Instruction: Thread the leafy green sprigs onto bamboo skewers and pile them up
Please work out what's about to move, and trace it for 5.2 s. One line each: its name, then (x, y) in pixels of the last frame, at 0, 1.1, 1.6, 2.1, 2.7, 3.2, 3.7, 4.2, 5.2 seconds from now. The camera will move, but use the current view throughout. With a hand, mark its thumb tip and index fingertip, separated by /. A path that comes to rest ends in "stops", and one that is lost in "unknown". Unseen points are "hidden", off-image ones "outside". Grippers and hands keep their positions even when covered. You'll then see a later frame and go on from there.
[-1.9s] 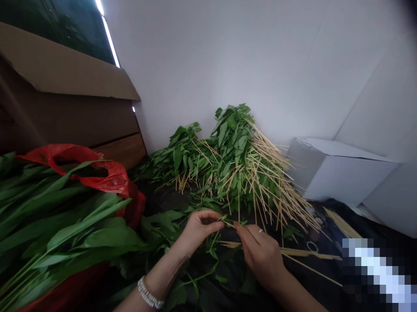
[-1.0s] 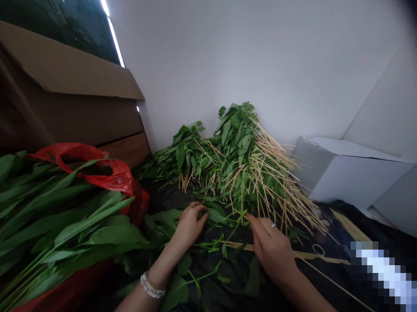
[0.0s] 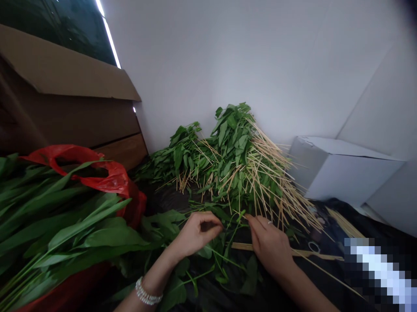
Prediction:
bamboo skewer: (271, 236) (267, 234) (263, 239) (262, 240) (263, 243) (264, 242) (263, 239) (278, 229) (261, 238)
thin green sprig: (231, 234) (231, 231) (225, 241) (225, 241) (221, 243) (217, 240) (225, 240) (237, 225) hidden
small leafy green sprig: (212, 246) (205, 231) (210, 241) (211, 242) (211, 245) (209, 243) (215, 246) (217, 226) hidden
broad-leaf green sprig: hidden hidden hidden hidden hidden hidden hidden (214, 269) (208, 247)
left hand: (222, 227)/(224, 231) (212, 207)/(211, 205) (220, 216)/(221, 213) (223, 218)/(221, 216) (224, 222)/(221, 218) (220, 218)/(217, 215) (229, 229)/(225, 219) (222, 297)/(227, 290) (211, 210)/(211, 207)
right hand: (254, 225)/(246, 216) (256, 228)/(243, 215) (251, 234)/(236, 221) (251, 234)/(236, 221) (245, 235)/(236, 232) (247, 234)/(238, 225) (252, 230)/(241, 219) (264, 221)/(254, 209) (251, 236)/(237, 222)

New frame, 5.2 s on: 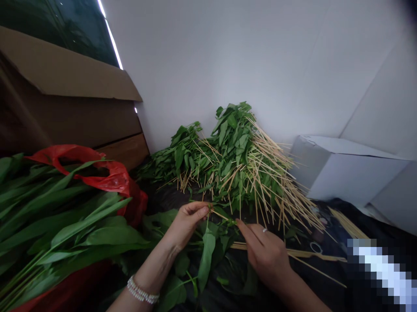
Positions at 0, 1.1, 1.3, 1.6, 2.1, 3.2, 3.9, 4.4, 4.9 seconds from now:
bamboo skewer: (261, 237) (261, 237) (262, 239) (262, 238) (261, 240) (294, 216) (291, 222) (282, 222) (276, 226)
broad-leaf green sprig: (207, 246) (207, 245) (207, 246) (207, 245) (208, 247) (248, 216) (243, 221) (236, 227) (232, 232)
left hand: (211, 209)/(211, 206) (212, 210)/(211, 207) (214, 211)/(213, 209) (213, 211)/(213, 207) (217, 214)/(216, 213) (229, 238)/(235, 233) (207, 217)/(216, 214) (219, 230)/(224, 231) (206, 208)/(210, 204)
right hand: (251, 236)/(236, 221) (251, 235)/(237, 222) (251, 236)/(237, 222) (251, 234)/(238, 221) (250, 237)/(237, 223) (284, 211)/(279, 201) (277, 215)/(271, 204) (269, 220)/(261, 208) (265, 225)/(255, 212)

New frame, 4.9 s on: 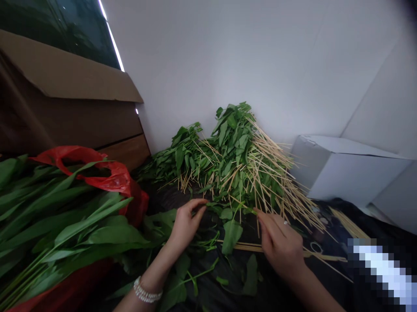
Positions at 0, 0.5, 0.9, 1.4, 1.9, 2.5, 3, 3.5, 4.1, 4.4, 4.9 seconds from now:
bamboo skewer: (275, 225) (262, 235) (261, 235) (261, 239) (259, 237) (283, 222) (279, 226) (260, 235) (260, 236) (260, 237) (258, 240)
broad-leaf green sprig: (232, 231) (221, 247) (221, 249) (219, 251) (220, 251) (240, 227) (238, 242) (222, 254) (222, 254) (222, 255) (220, 257)
leafy green sprig: (217, 210) (201, 229) (201, 230) (200, 236) (201, 237) (226, 215) (217, 231) (204, 247) stops
leafy green sprig: hidden hidden hidden hidden hidden (211, 239) (185, 229) (202, 227) (203, 228) (204, 229) (207, 234)
left hand: (206, 208)/(210, 204) (213, 209)/(213, 205) (213, 212)/(213, 208) (216, 215)/(214, 212) (213, 211)/(216, 208) (218, 241)/(215, 237) (197, 197)/(195, 193) (211, 209)/(211, 201) (213, 211)/(213, 203) (214, 211)/(214, 204) (219, 217)/(217, 215)
right hand: (264, 224)/(254, 211) (253, 233)/(239, 221) (253, 234)/(238, 221) (251, 237)/(235, 224) (252, 235)/(236, 221) (270, 219)/(262, 206) (267, 226)/(259, 215) (251, 234)/(236, 222) (249, 234)/(236, 222) (249, 235)/(236, 223) (248, 236)/(234, 224)

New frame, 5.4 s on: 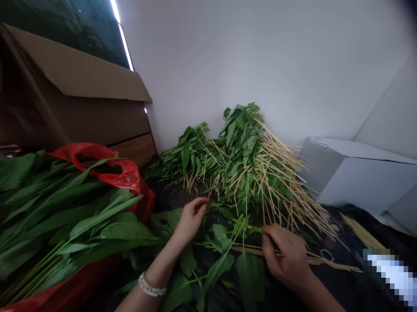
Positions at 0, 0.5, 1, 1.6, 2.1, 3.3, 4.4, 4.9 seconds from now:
bamboo skewer: (280, 237) (275, 237) (271, 232) (269, 236) (269, 236) (266, 238) (265, 199) (215, 152)
broad-leaf green sprig: (248, 264) (242, 263) (238, 257) (233, 258) (233, 258) (228, 258) (219, 197) (172, 164)
leafy green sprig: (222, 262) (219, 261) (217, 254) (214, 250) (214, 249) (211, 251) (201, 190) (155, 159)
leafy green sprig: (222, 237) (217, 238) (216, 235) (212, 237) (212, 236) (211, 237) hidden hidden
leafy green sprig: (220, 210) (220, 210) (214, 208) (202, 215) (202, 214) (202, 216) hidden hidden
left hand: (207, 205)/(211, 201) (202, 218)/(205, 215) (204, 212)/(208, 208) (219, 210)/(220, 205) (220, 210)/(221, 206) (227, 221)/(225, 216) (217, 223)/(220, 222) (217, 228)/(221, 225)
right hand: (265, 236)/(260, 236) (260, 236)/(254, 232) (260, 233)/(249, 220) (260, 236)/(245, 221) (260, 236)/(246, 221) (255, 237)/(242, 223) (277, 213)/(269, 208) (235, 164)/(226, 168)

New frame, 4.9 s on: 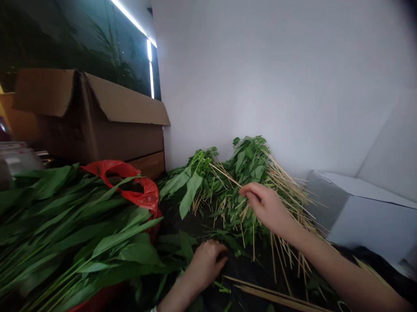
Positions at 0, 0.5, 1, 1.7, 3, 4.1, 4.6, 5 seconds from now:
bamboo skewer: (233, 181) (221, 154) (214, 165) (222, 169) hidden hidden hidden hidden
bamboo skewer: hidden hidden hidden (281, 290) (283, 276) (285, 279) (283, 281) (284, 284)
long-stemmed green sprig: hidden hidden hidden (199, 267) (206, 270) (205, 270) (206, 271) (207, 273)
left hand: (225, 260)/(229, 257) (224, 261)/(228, 259) (223, 261)/(227, 260) (213, 237)/(217, 237) (226, 234)/(226, 231) (228, 238)/(226, 233) (228, 238)/(227, 237) (235, 246)/(231, 245)
right hand: (250, 193)/(241, 196) (219, 167)/(221, 162) (219, 181)/(222, 176) (250, 220)/(241, 217) (268, 272)/(256, 256) (269, 272)/(257, 256) (267, 275)/(255, 258) (265, 275)/(253, 259)

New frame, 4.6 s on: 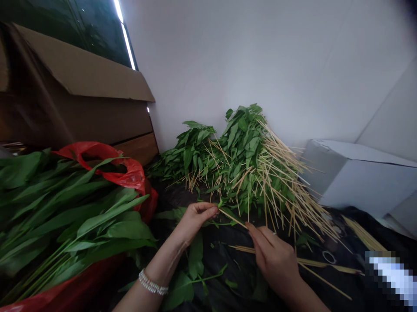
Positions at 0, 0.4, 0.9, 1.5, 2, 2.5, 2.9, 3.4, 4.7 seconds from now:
bamboo skewer: (270, 242) (271, 244) (267, 238) (261, 248) (269, 241) (270, 242) (269, 241) (269, 242) (262, 250)
long-stemmed green sprig: (199, 239) (200, 241) (216, 236) (215, 248) (215, 240) (215, 238) (215, 237) (215, 239) (214, 253)
short green sprig: hidden hidden hidden (226, 215) (211, 216) (212, 215) (210, 214) (211, 215) (212, 236)
left hand: (220, 209)/(219, 209) (226, 216)/(224, 215) (221, 211)/(224, 210) (226, 219)/(229, 212) (222, 210)/(221, 207) (221, 208)/(222, 206) (217, 206)/(218, 203) (220, 208)/(218, 205) (216, 221)/(222, 219)
right hand: (257, 237)/(246, 224) (255, 238)/(244, 226) (255, 237)/(247, 227) (246, 246)/(240, 236) (253, 234)/(247, 226) (253, 235)/(246, 226) (255, 235)/(247, 226) (254, 235)/(246, 225) (247, 247)/(239, 244)

